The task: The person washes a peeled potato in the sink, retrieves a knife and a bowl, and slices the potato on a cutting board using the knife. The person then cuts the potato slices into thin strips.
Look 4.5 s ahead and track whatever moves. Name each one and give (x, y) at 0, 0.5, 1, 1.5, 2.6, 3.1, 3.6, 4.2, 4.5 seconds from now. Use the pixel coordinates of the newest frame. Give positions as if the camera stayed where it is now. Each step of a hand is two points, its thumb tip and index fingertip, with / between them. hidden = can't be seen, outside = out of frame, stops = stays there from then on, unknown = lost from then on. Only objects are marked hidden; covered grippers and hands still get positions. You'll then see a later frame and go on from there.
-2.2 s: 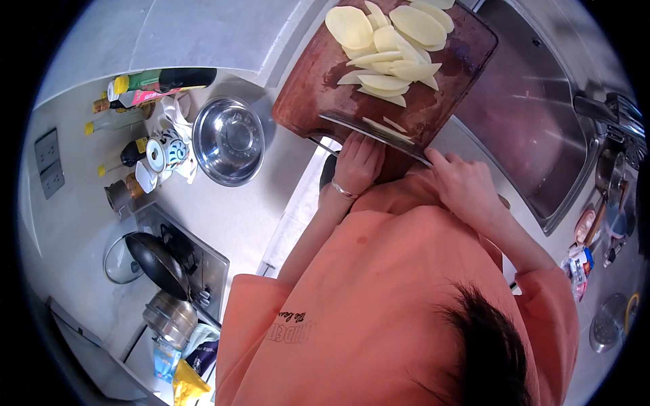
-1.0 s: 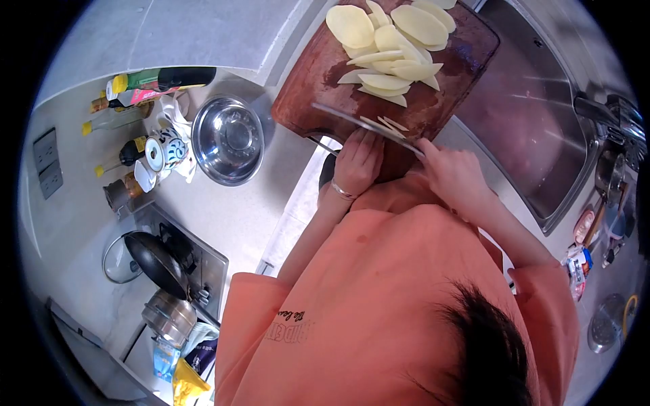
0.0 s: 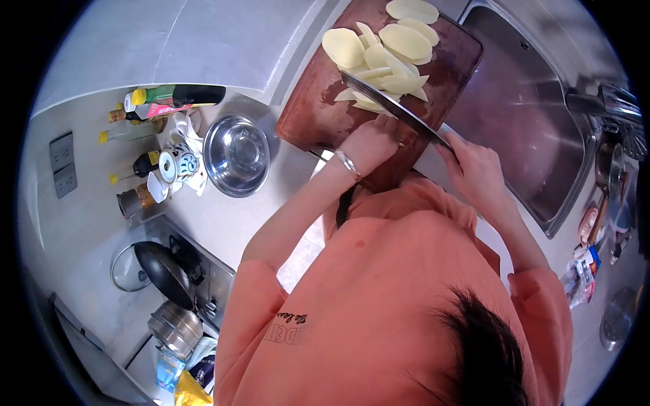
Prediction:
cleaver with wooden handle: (408, 118) (409, 114) (396, 119) (391, 147) (423, 177) (425, 160) (458, 142) (460, 140) (418, 139)
small bunch of potato strips: (390, 132) (375, 126) (241, 155) (240, 143) stops
thin potato strip: hidden hidden (362, 140) hidden (380, 138) (238, 140) (231, 157) stops
stack of narrow potato pieces: hidden hidden hidden hidden (373, 97) (373, 97) (373, 97) (356, 90) (355, 138)
left hand: (386, 141)/(389, 133) (379, 142)/(378, 135) (244, 154)/(241, 151) (313, 159)/(310, 140) (368, 143)/(366, 139) (241, 141)/(237, 141) (371, 112)/(368, 94) (359, 109)/(354, 103) (360, 145)/(345, 147)
right hand: (442, 150)/(443, 138) (445, 146)/(445, 137) (434, 146)/(432, 136) (431, 155)/(414, 133) (461, 182)/(448, 164) (467, 177)/(455, 156) (489, 174)/(489, 159) (487, 168)/(491, 156) (448, 164)/(449, 154)

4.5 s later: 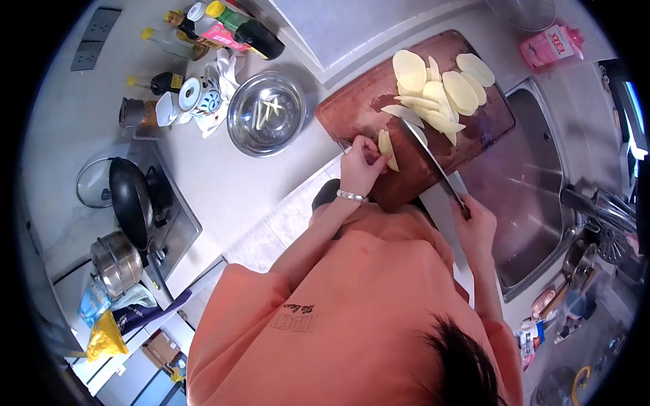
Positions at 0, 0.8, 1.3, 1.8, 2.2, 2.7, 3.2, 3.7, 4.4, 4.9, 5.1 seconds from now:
cleaver with wooden handle: (440, 173) (409, 161) (410, 160) (402, 164) (401, 165) (394, 160) (398, 162) (391, 156) (388, 157) (396, 161) (397, 163)
left hand: (387, 156)/(373, 152) (375, 164)/(383, 153) (373, 161)/(381, 154) (370, 163)/(380, 155) stops
right hand: (456, 202)/(459, 195) (430, 192)/(432, 183) (431, 191)/(435, 185) (428, 207)/(431, 185) (433, 213)/(431, 186) (426, 206)/(425, 186) (430, 205)/(429, 187) (421, 195)/(421, 180) (419, 198)/(419, 182) (424, 198)/(426, 188) (426, 202)/(428, 188)

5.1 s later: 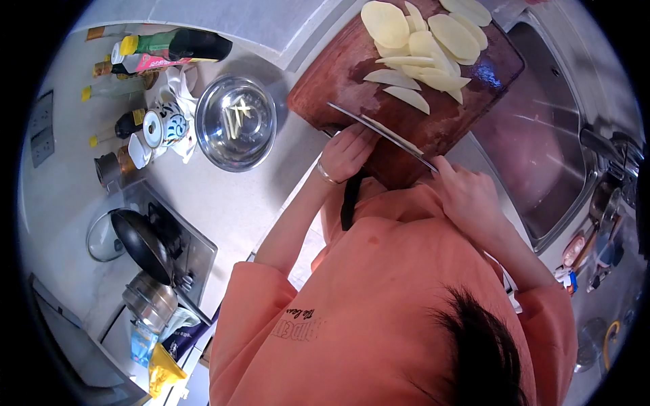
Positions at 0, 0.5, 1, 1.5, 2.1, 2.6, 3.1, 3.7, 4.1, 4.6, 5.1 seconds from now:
cleaver with wooden handle: (397, 142) (394, 131) (395, 139) (391, 140) (413, 121) (424, 145) (273, 147) (251, 144) (329, 155) (489, 166) (497, 166)
stack of narrow potato pieces: (391, 134) (391, 134) (391, 134) (391, 134) (409, 131) (423, 129) (249, 140) (234, 122) stops
left hand: (364, 146)/(373, 136) (366, 145)/(374, 134) (364, 145)/(373, 135) (363, 149)/(372, 136) (367, 137)/(377, 125) (310, 110)/(307, 105) (223, 140)/(218, 128) (221, 118)/(221, 112) (213, 114)/(211, 111) (383, 87)/(385, 72) (374, 87)/(371, 77)
right hand: (440, 184)/(440, 167) (427, 166)/(431, 156) (433, 174)/(437, 165) (430, 184)/(434, 166) (445, 160)/(449, 151) (473, 176)/(467, 152) (309, 141)/(284, 129) (279, 136)/(261, 124) (377, 162)/(359, 142) (509, 210)/(513, 189) (515, 206)/(524, 190)

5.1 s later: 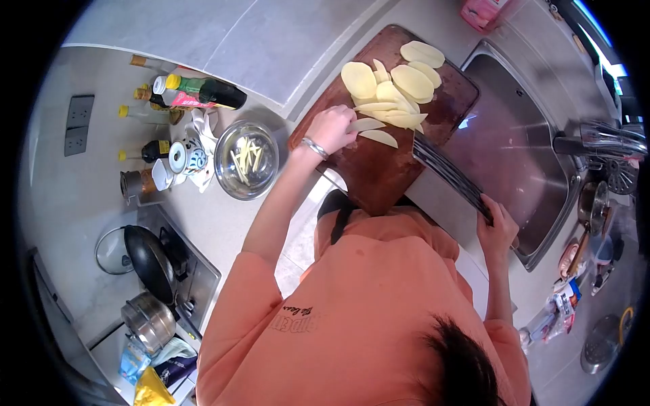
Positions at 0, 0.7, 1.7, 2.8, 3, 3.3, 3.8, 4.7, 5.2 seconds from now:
cleaver with wooden handle: (458, 181) (457, 179) (451, 178) (461, 163) (468, 142) (482, 93) (462, 90) (447, 97) (447, 97)
half-moon potato slice: (379, 137) (393, 152) (366, 140) (369, 159) stops
half-moon potato slice: (366, 125) (350, 131) (356, 139) (367, 144) stops
pointed potato slice: (378, 107) (378, 107) (378, 107) (368, 116) (347, 130) (341, 139) (342, 145) stops
pointed potato slice: hidden hidden (405, 122) (405, 122) (405, 122) (405, 122) (405, 122) (375, 138) (359, 144)
left hand: (352, 130)/(350, 122) (388, 159)/(393, 151) (363, 152)/(356, 140) (363, 122)/(359, 118) (345, 133)/(342, 131) (338, 143)/(336, 140) (343, 148)/(345, 137) (345, 151)/(344, 146) (343, 153)/(340, 146)
right hand: (482, 213)/(485, 195) (482, 212)/(484, 193) (479, 210)/(481, 191) (474, 194)/(478, 189) (481, 181)/(487, 173) (480, 129)/(490, 114) (445, 120)/(457, 101) (376, 132)/(379, 132) (365, 143)/(366, 140)

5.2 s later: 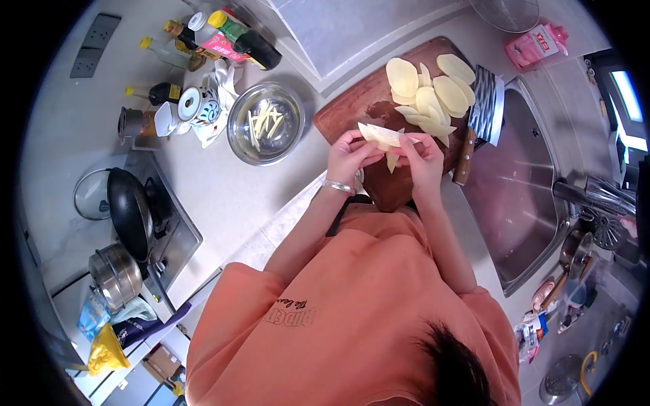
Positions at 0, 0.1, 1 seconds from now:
pointed potato slice: (391, 137) (381, 135) (368, 138)
left hand: (374, 142)/(372, 135) (375, 143)/(371, 134) (358, 139)/(357, 125)
right hand: (401, 138)/(402, 135) (398, 140)/(400, 139) (406, 151)/(417, 149)

